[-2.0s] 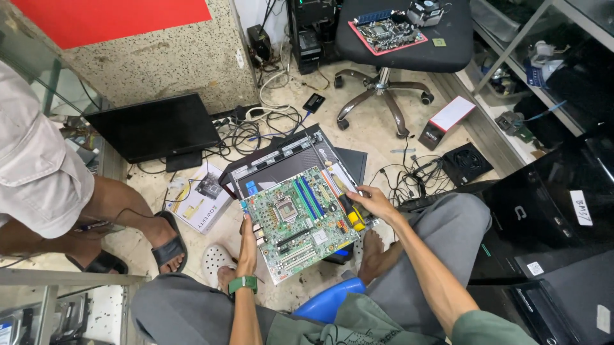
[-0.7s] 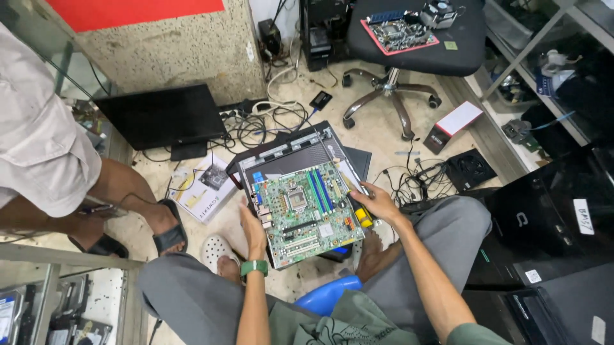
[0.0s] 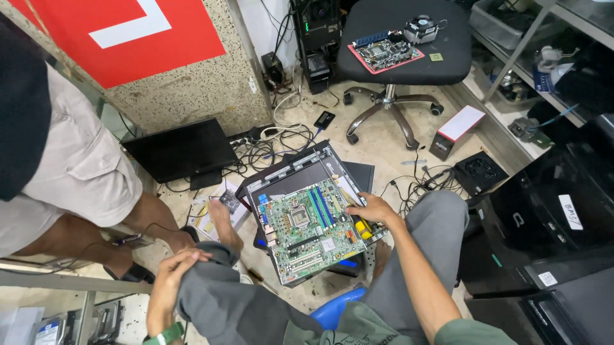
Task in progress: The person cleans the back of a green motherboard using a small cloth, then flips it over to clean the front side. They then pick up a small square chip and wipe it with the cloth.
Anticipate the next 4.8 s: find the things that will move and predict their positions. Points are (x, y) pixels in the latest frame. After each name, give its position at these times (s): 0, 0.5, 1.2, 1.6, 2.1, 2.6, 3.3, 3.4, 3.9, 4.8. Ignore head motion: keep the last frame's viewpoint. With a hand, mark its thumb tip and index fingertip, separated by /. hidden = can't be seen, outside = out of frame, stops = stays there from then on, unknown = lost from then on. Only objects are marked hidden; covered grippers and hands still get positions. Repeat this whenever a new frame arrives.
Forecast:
small square processor chip: hidden hidden hidden hidden (315, 232) (312, 210) (285, 174) (278, 161) (280, 167) (317, 191)
left hand: (198, 254)/(209, 261) (227, 244)/(230, 260) (202, 250)/(207, 270) (169, 277)/(182, 297) (322, 250)/(310, 225) (314, 210)/(315, 202) (285, 176)/(287, 165) (279, 168)/(284, 161) (275, 167)/(278, 157) (320, 198)/(323, 179)
right hand: (345, 212)/(359, 193) (343, 212)/(358, 193) (342, 211)/(358, 192) (352, 183)/(356, 181) (324, 233)/(322, 224) (336, 199)/(334, 203) (351, 173)/(338, 162) (349, 171)/(337, 162) (339, 180)/(334, 173) (315, 189)/(312, 182)

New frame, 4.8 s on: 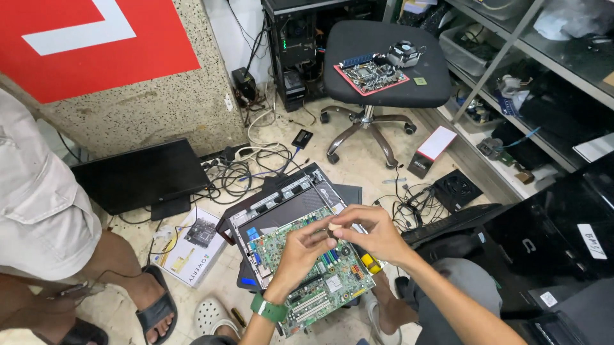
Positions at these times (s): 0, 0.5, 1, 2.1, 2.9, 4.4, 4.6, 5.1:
small square processor chip: (331, 232) (343, 280) (334, 279) (331, 289) (328, 288) (326, 287) (326, 285) (330, 293)
small pale cleaning cloth: (335, 226) (347, 273) (338, 272) (337, 290) (336, 291) (334, 296) (335, 300) (336, 286)
left hand: (339, 242)/(335, 216) (352, 289)/(350, 261) (342, 298)/(333, 262) (343, 302)/(345, 275) (338, 300)/(340, 272) (333, 301)/(333, 272) stops
right hand: (335, 233)/(330, 224) (342, 274)/(341, 268) (334, 277)/(335, 276) (334, 291)/(332, 286) (332, 295)/(332, 288) (331, 301)/(326, 295) (332, 302)/(327, 296) (332, 289)/(329, 283)

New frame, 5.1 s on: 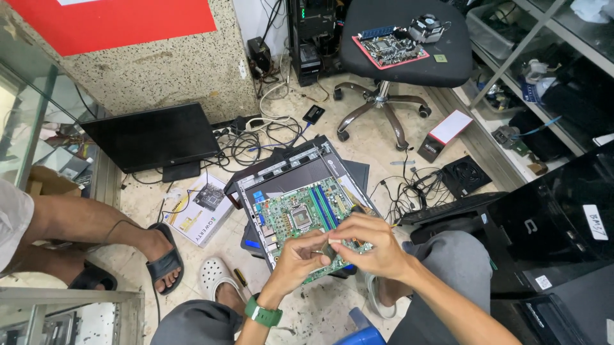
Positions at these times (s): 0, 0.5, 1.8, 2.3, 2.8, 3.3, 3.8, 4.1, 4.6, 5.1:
small square processor chip: (328, 249) (312, 231) (328, 237) (309, 228) (312, 230) (320, 234) (320, 238) (323, 239) (328, 247) (328, 248)
small pale cleaning cloth: (335, 241) (342, 220) (335, 228) (337, 228) (339, 229) (332, 239) (332, 243) (337, 226) (338, 252) (338, 256)
left hand: (330, 259)/(336, 233) (307, 234)/(314, 217) (335, 259)/(330, 221) (313, 237)/(314, 216) (312, 239)/(317, 216) (326, 245)/(322, 218) (326, 249)/(326, 224) (330, 257)/(322, 225) (333, 262)/(332, 229) (335, 264)/(331, 229)
right hand: (330, 244)/(328, 237) (343, 224)/(342, 222) (332, 229)/(335, 237) (344, 230)/(330, 220) (340, 232)/(337, 220) (329, 241)/(329, 234) (329, 241)/(329, 238) (340, 236)/(341, 232) (335, 250)/(337, 248) (334, 251)/(338, 252)

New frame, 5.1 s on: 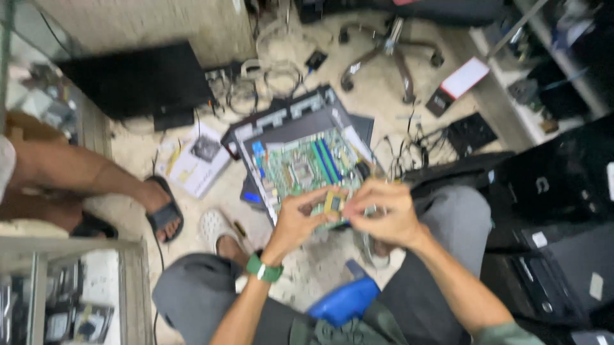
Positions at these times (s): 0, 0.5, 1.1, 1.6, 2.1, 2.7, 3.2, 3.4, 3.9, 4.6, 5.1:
small square processor chip: (335, 204) (334, 201) (337, 198) (340, 205) (319, 188) (326, 192) (327, 192) (333, 196) (331, 195) (329, 194) (332, 200)
small pale cleaning cloth: (346, 213) (346, 219) hidden hidden hidden (353, 190) (347, 196) stops
left hand: (342, 220)/(339, 184) (340, 214)/(337, 182) (342, 215)/(338, 181) (341, 224)/(349, 184) (325, 200)/(323, 170) (332, 204)/(330, 176) (334, 203)/(331, 175) (341, 207)/(338, 181) (338, 210)/(336, 182) (337, 207)/(331, 176) (341, 214)/(337, 184)
right hand: (343, 208)/(347, 208) (342, 218)/(344, 216) (355, 195)/(345, 202) (345, 210)/(357, 223) (363, 185)/(348, 182) (355, 193)/(353, 186) (349, 199)/(345, 192) (346, 199)/(340, 194) (343, 198)/(344, 195) (343, 201)/(345, 197) (343, 203)/(345, 201)

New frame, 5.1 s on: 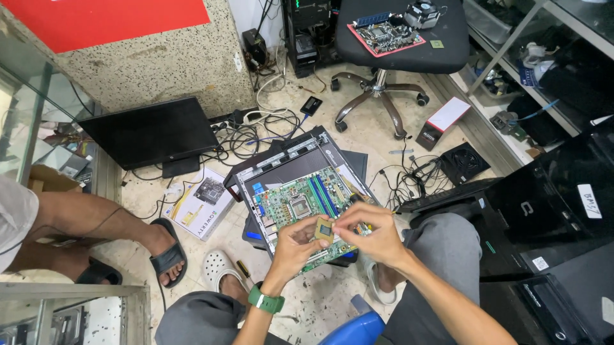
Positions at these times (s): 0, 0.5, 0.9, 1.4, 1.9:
right hand: (333, 233)/(335, 231) (333, 239)/(335, 236) (336, 232)/(339, 231) (336, 251)/(338, 248) (341, 219)/(344, 239)

